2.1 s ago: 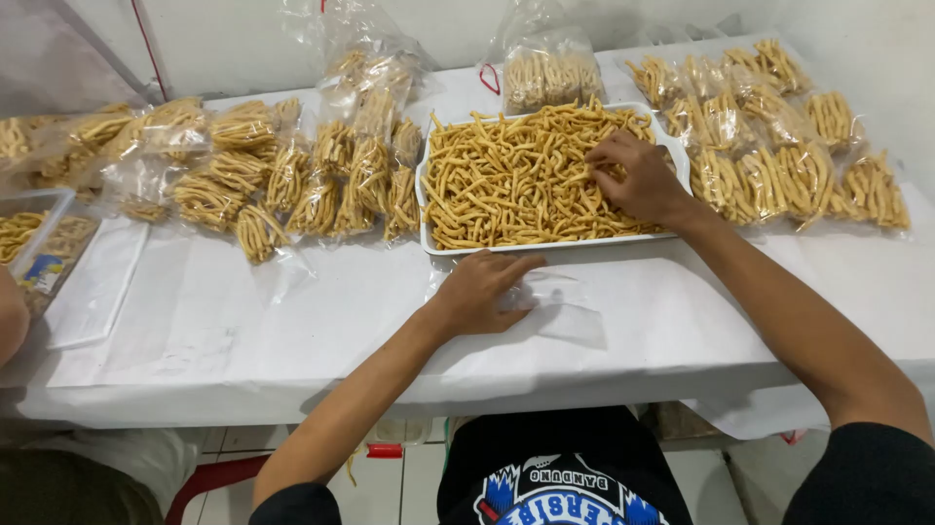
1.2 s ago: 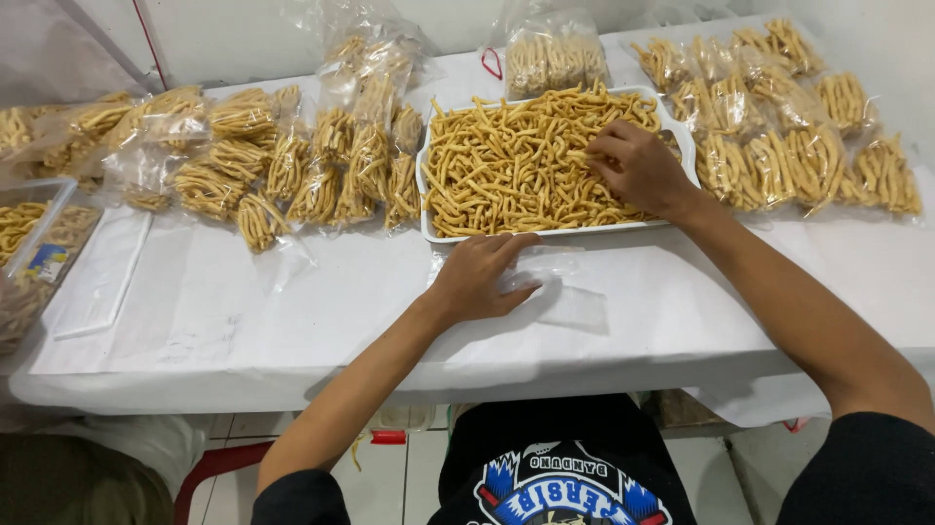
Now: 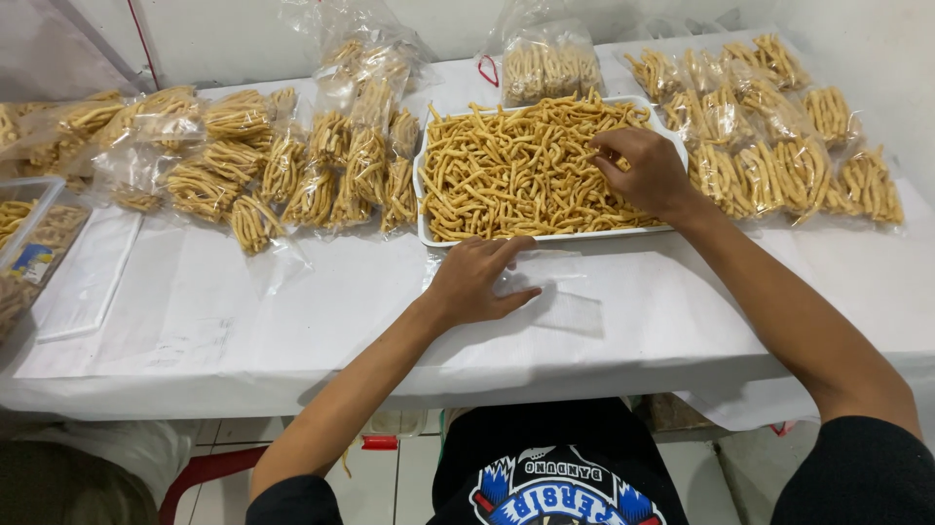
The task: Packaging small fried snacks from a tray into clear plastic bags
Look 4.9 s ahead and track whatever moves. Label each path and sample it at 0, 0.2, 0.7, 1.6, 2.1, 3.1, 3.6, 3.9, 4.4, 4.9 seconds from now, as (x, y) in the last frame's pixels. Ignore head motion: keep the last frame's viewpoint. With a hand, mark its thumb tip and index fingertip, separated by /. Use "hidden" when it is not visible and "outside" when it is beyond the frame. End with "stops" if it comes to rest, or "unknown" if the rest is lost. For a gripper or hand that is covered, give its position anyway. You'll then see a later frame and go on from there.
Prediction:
clear plastic bag: (519, 270) (520, 267) (519, 265) (515, 254) (508, 257) (506, 232) (512, 235) (519, 239) stops
fried snack stick: hidden hidden hidden hidden hidden (558, 187) (522, 226) (518, 236) stops
left hand: (534, 291)/(537, 245) (534, 291)/(537, 245) (532, 288)/(536, 243) (539, 277)/(525, 237) (526, 271)/(513, 232) (528, 254)/(493, 212) (512, 248)/(499, 218) (503, 246)/(507, 231) (504, 251)/(504, 248) (504, 248)/(508, 235)
right hand: (593, 158)/(589, 146) (605, 152)/(611, 145) (599, 174)/(615, 157) (614, 134)/(614, 121) (597, 179)/(596, 157) (579, 186)/(580, 174) (549, 225)/(541, 217) (539, 237)/(534, 233) stops

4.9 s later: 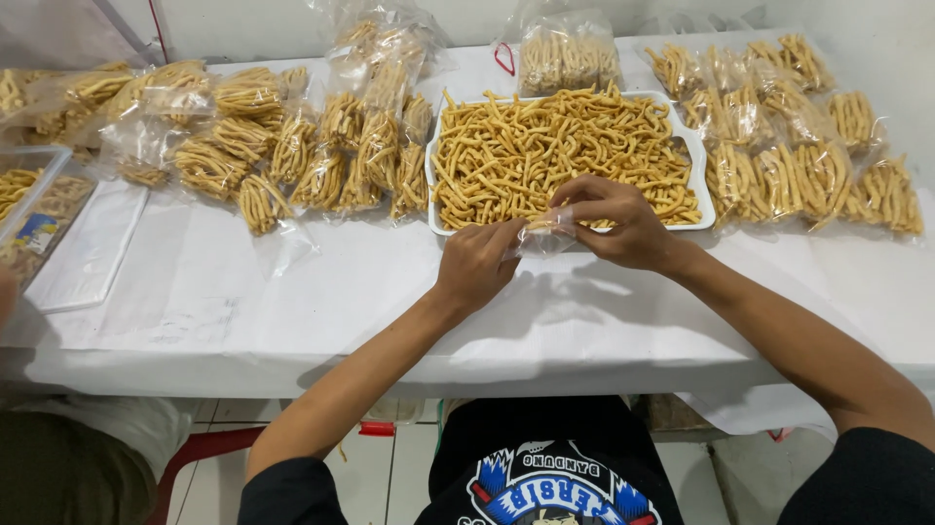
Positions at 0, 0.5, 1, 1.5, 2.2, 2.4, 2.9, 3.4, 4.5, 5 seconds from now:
clear plastic bag: (542, 233) (542, 236) (541, 243) (541, 243) (546, 242) (540, 231) (543, 206) (547, 216) stops
fried snack stick: (538, 226) (537, 230) (537, 235) (536, 232) (535, 241) hidden hidden hidden (519, 258) (510, 263)
left hand: (518, 241)/(523, 227) (519, 241)/(525, 230) (525, 245)/(533, 231) (522, 247)/(530, 239) (535, 264)/(540, 218) (537, 249)/(528, 201) (511, 232)/(498, 181) (500, 239)/(509, 186) (529, 266)/(518, 220) (533, 280)/(515, 225)
right hand: (555, 226)/(550, 223) (558, 225)/(550, 224) (548, 236)/(548, 234) (550, 235)/(544, 235) (553, 234)/(541, 233) (576, 232)/(552, 235) (578, 203)/(590, 203) (572, 216)/(578, 235) (624, 151)/(619, 143) (623, 169)/(623, 166)

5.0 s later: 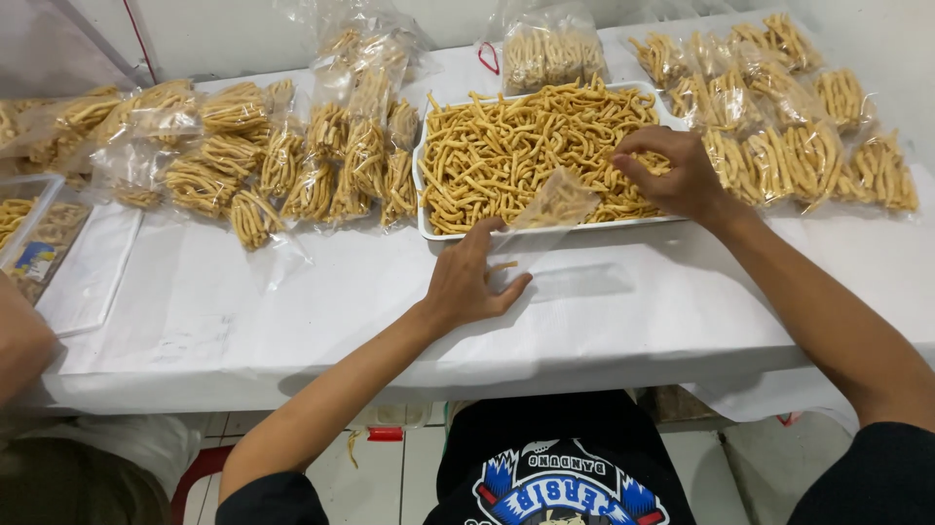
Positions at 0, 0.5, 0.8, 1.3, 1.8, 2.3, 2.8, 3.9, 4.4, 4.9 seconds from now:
clear plastic bag: (541, 219) (537, 222) (542, 220) (555, 229) (539, 254) (547, 241) stops
left hand: (526, 281)/(505, 227) (526, 279)/(506, 220) (535, 290)/(506, 210) (507, 277)/(511, 212) (525, 285)/(532, 224) (508, 280)/(524, 227) (512, 272)/(525, 222) stops
right hand: (611, 163)/(611, 160) (586, 213)/(590, 195) (585, 205)/(597, 176) (598, 243)/(586, 238) (553, 274)/(526, 280) (618, 265)/(573, 243) (614, 211)/(612, 173) (621, 156)/(621, 141) (643, 189)/(647, 148) (632, 176)/(621, 155)

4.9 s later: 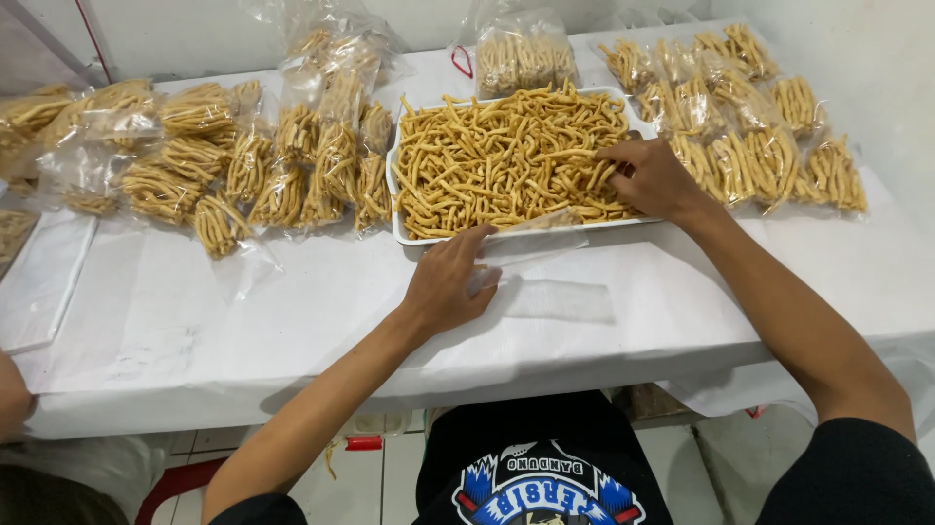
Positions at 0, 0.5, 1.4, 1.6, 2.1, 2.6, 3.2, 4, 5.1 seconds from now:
clear plastic bag: (526, 239) (527, 237) (505, 215) (504, 213) (506, 218) (509, 220) (503, 212) (509, 213) (510, 223)
short fried snack stick: hidden (602, 271) (602, 271) (602, 271) (602, 271) (602, 271) (601, 275) (587, 207) hidden
long fried snack stick: (577, 153) (580, 151) (591, 149) (577, 168) (533, 211) (507, 229) (473, 235) (472, 252) (481, 236)
left hand: (492, 274)/(496, 228) (493, 276)/(497, 228) (479, 255)/(471, 206) (477, 256)/(468, 202) (471, 250)/(465, 208) (471, 246)/(467, 213) (467, 243)/(456, 205) (482, 255)/(465, 207) (465, 246)/(461, 209)
right hand: (604, 177)/(594, 156) (596, 162)/(586, 141) (619, 143)/(610, 137) (603, 158)/(593, 155) (565, 206)/(566, 199) (560, 209)/(556, 198) (615, 284)/(598, 275) (587, 211)/(574, 211) (558, 239)/(537, 222)

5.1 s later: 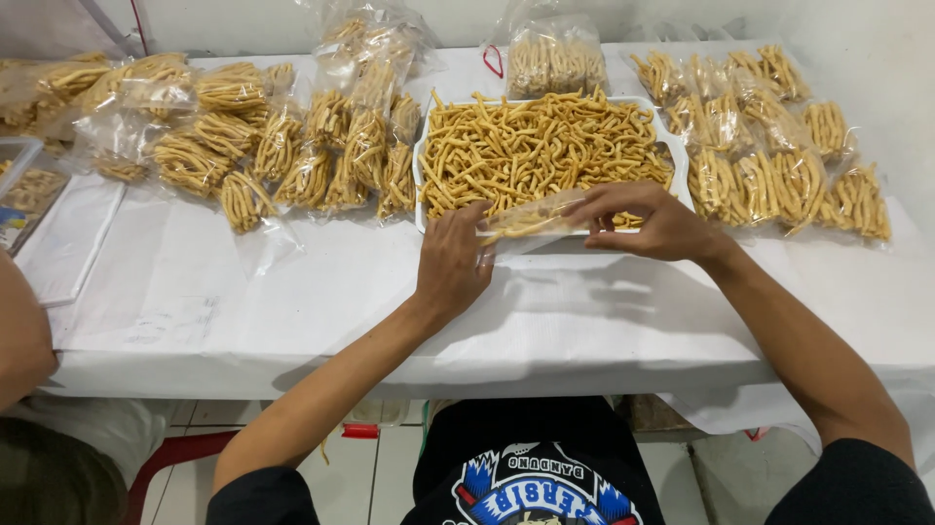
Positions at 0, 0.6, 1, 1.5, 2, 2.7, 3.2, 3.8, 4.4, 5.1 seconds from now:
clear plastic bag: (536, 222) (528, 222) (538, 205) (537, 210) (538, 229) (557, 222) (548, 227) (547, 222) (538, 206) (538, 210)
long fried snack stick: (504, 233) (489, 246) (493, 248) (485, 246) (507, 260) (507, 260) (508, 263) (507, 259) (501, 246) (508, 243)
left hand: (487, 242)/(488, 204) (484, 240)/(480, 201) (485, 237)/(476, 190) (467, 234)/(463, 195) (507, 258)/(513, 202) (513, 263)/(503, 232) (522, 266)/(507, 224) (521, 263)/(504, 224) (513, 251)/(494, 221) (515, 252)/(493, 220)
right hand: (584, 241)/(564, 223) (576, 248)/(565, 234) (596, 207)/(591, 211) (586, 221)/(574, 220) (578, 245)/(560, 248) (611, 208)/(614, 188) (601, 211)/(605, 201) (599, 191)/(597, 174) (582, 191)/(586, 171) (641, 143)/(636, 132)

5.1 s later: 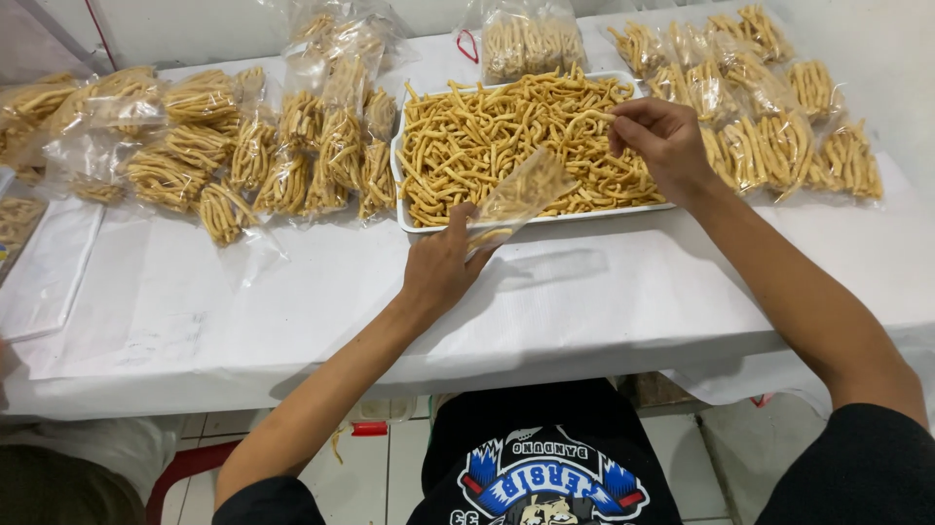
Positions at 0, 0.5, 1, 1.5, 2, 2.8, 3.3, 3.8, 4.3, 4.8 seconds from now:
clear plastic bag: (517, 200) (519, 201) (525, 207) (534, 233) (522, 224) (530, 210) (532, 220) (530, 216) (520, 197) (525, 198)
fried snack stick: (596, 117) (558, 187) (540, 201) (513, 249) (499, 246) (498, 244) (500, 245) (493, 237) (480, 236) (478, 228)
left hand: (497, 244)/(472, 214) (493, 247)/(471, 214) (501, 252)/(483, 215) (500, 259)/(499, 232) (506, 256)/(483, 220) (477, 244)/(477, 200) (483, 252)/(492, 207) (461, 238)/(476, 198) (466, 242)/(462, 201) (481, 231)/(464, 213)
right hand: (616, 122)/(610, 112) (576, 188)/(574, 173) (572, 197)/(574, 182) (537, 248)/(534, 233) (548, 234)/(530, 234) (557, 219)/(553, 233) (554, 222)/(548, 228) (571, 204)/(552, 219) (589, 153)/(600, 158) (589, 184)/(578, 166)

